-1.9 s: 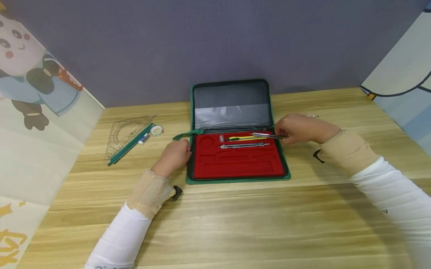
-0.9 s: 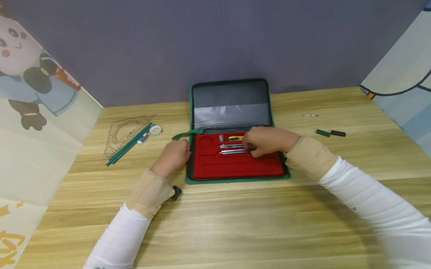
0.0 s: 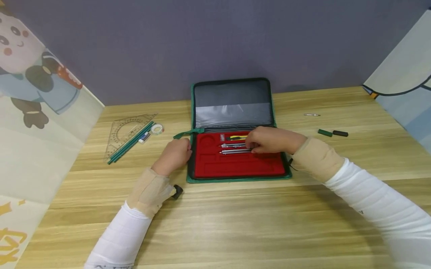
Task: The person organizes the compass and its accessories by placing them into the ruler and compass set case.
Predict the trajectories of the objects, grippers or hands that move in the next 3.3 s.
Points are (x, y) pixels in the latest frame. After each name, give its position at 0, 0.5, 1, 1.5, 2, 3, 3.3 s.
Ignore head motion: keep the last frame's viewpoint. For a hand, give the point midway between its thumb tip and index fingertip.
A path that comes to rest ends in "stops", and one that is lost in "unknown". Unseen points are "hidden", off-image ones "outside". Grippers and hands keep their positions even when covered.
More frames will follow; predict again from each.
right hand: (252, 152) (255, 151) (256, 151) (255, 151) (255, 151) (293, 129) (312, 117)

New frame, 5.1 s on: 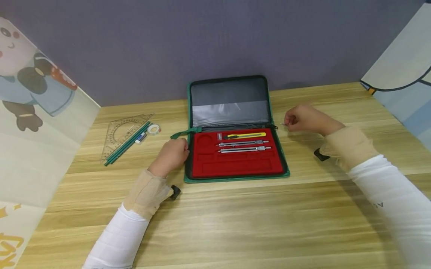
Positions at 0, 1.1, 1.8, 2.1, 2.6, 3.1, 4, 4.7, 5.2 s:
small thin metal pin: (286, 125) (261, 151) (262, 155) stops
right hand: (292, 126) (270, 152) (268, 156) (268, 156) (268, 156) (269, 156) (312, 136) (339, 131) (339, 133)

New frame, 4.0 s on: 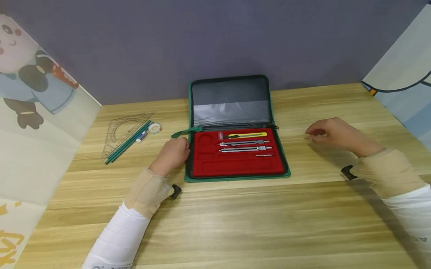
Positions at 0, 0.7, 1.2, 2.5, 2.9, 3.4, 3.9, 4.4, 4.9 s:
small black lead case: hidden (339, 130) (337, 132) (297, 139) (282, 142) (261, 149) (246, 153) (240, 154) (239, 154)
right hand: (313, 136) (340, 131) (340, 134) (300, 141) (284, 143) (263, 151) (248, 156) (241, 156) (240, 156)

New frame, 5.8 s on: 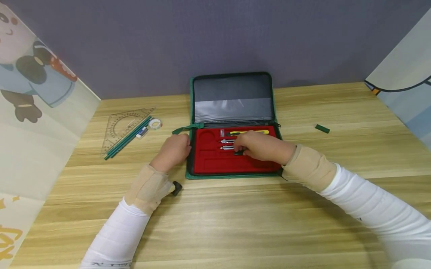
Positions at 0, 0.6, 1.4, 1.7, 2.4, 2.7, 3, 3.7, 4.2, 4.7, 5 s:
small green lead case: (323, 129) (323, 129) (323, 129) (323, 129) (323, 128) (323, 128) (323, 128) (317, 130) (296, 132) (275, 136) (258, 140)
right hand: (242, 154) (244, 154) (247, 156) (251, 152) (296, 135) (314, 130) (326, 129) (324, 133) (302, 134) (280, 138) (264, 142)

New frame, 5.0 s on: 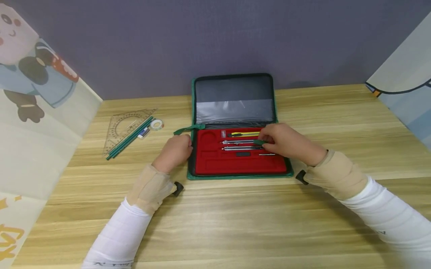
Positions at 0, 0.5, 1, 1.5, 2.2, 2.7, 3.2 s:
small green lead case: (260, 142) (241, 149) (232, 153) (227, 154) stops
right hand: (265, 144) (246, 151) (235, 156) (230, 156) (231, 156) (243, 148) (282, 131)

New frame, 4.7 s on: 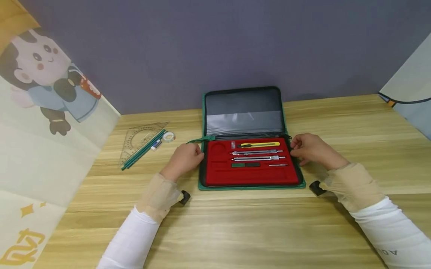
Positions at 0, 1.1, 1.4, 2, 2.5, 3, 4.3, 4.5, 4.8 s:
small white tape roll: (168, 136) (172, 135) (172, 135) (175, 135) (193, 134) (213, 139) (220, 148) stops
left hand: (202, 157) (175, 134) (174, 134) (177, 136) (195, 136) (214, 141) (225, 148) stops

